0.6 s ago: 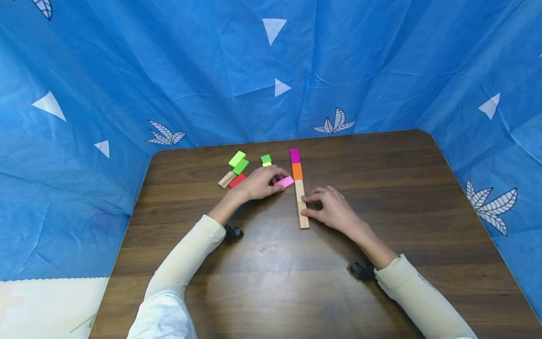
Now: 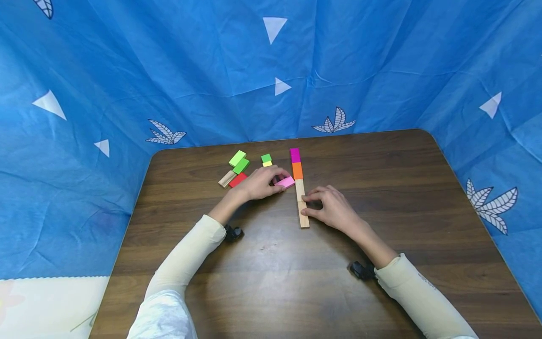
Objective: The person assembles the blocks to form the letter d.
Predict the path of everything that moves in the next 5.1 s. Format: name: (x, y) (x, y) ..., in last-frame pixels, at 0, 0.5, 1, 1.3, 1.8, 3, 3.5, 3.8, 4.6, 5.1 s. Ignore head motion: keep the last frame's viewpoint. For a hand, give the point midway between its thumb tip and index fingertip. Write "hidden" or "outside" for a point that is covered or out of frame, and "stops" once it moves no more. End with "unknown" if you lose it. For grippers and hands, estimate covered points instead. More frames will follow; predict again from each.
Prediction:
red block: (238, 180) (238, 180) (238, 180) (238, 180) (238, 180) (240, 182) (240, 182) (243, 185) (254, 192) (262, 194)
left hand: (287, 183) (287, 183) (268, 179) (249, 179) (238, 181) (239, 184) (238, 185) (240, 188) (251, 194) (258, 197)

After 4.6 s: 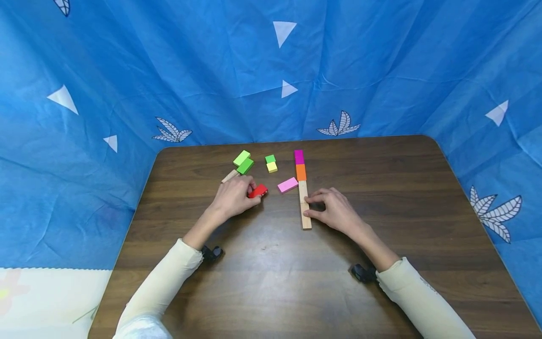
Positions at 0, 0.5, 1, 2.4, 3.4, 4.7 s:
red block: (258, 192) (266, 194) (269, 195) stops
left hand: (254, 194) (261, 197) (268, 197) (272, 194) (238, 178) (231, 180)

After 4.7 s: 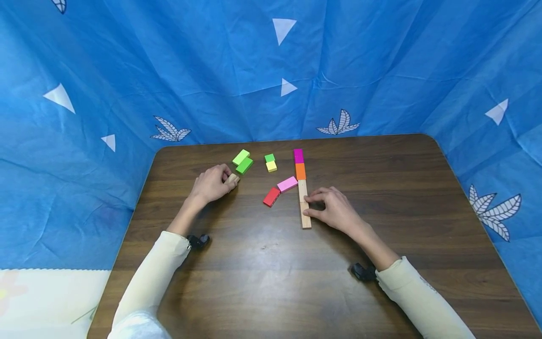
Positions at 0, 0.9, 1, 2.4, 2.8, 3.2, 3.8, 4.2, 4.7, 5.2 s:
plain wooden block: (231, 179) (247, 201) (250, 204) (256, 213) (259, 215) (262, 216) (265, 216) stops
left hand: (231, 179) (246, 202) (248, 204) (253, 211) (256, 213) (259, 214) stops

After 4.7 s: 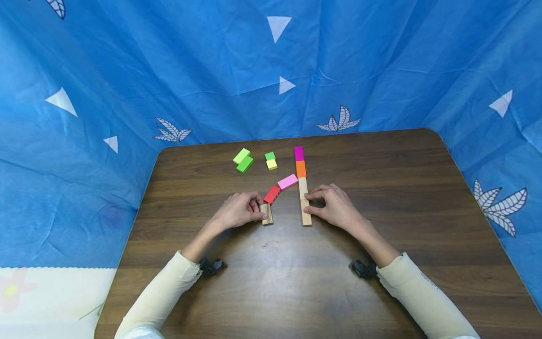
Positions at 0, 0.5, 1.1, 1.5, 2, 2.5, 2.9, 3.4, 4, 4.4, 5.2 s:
green rectangular block: (245, 164) (245, 164) (245, 164) (245, 164) (245, 164) (246, 163) (245, 165) (246, 170) (251, 184) (261, 200) (281, 230)
left hand: (263, 214) (263, 214) (263, 212) (260, 206) (242, 172) (242, 160) (243, 165) (244, 171) (248, 186) (257, 204) (278, 233)

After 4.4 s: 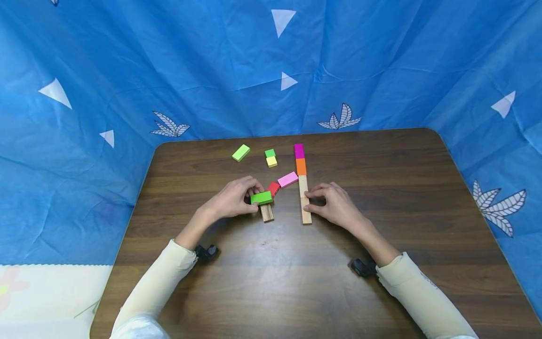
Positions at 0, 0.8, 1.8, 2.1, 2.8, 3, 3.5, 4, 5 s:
green rectangular block: (262, 198) (282, 229) (281, 228) (281, 228) (279, 228) (279, 229) (276, 230) stops
left hand: (258, 201) (278, 231) (279, 231) (278, 230) (275, 230) (274, 230) (272, 231) (269, 231) (273, 189)

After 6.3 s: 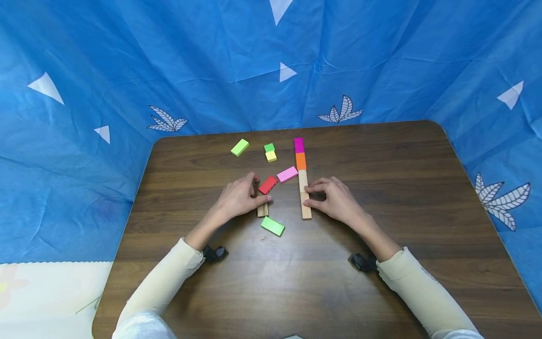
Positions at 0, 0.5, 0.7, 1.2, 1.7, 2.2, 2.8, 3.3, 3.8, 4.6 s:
left hand: (264, 190) (261, 196) (260, 195) (259, 195) (258, 193) (273, 231) (265, 230) (264, 228) (249, 191) (237, 145)

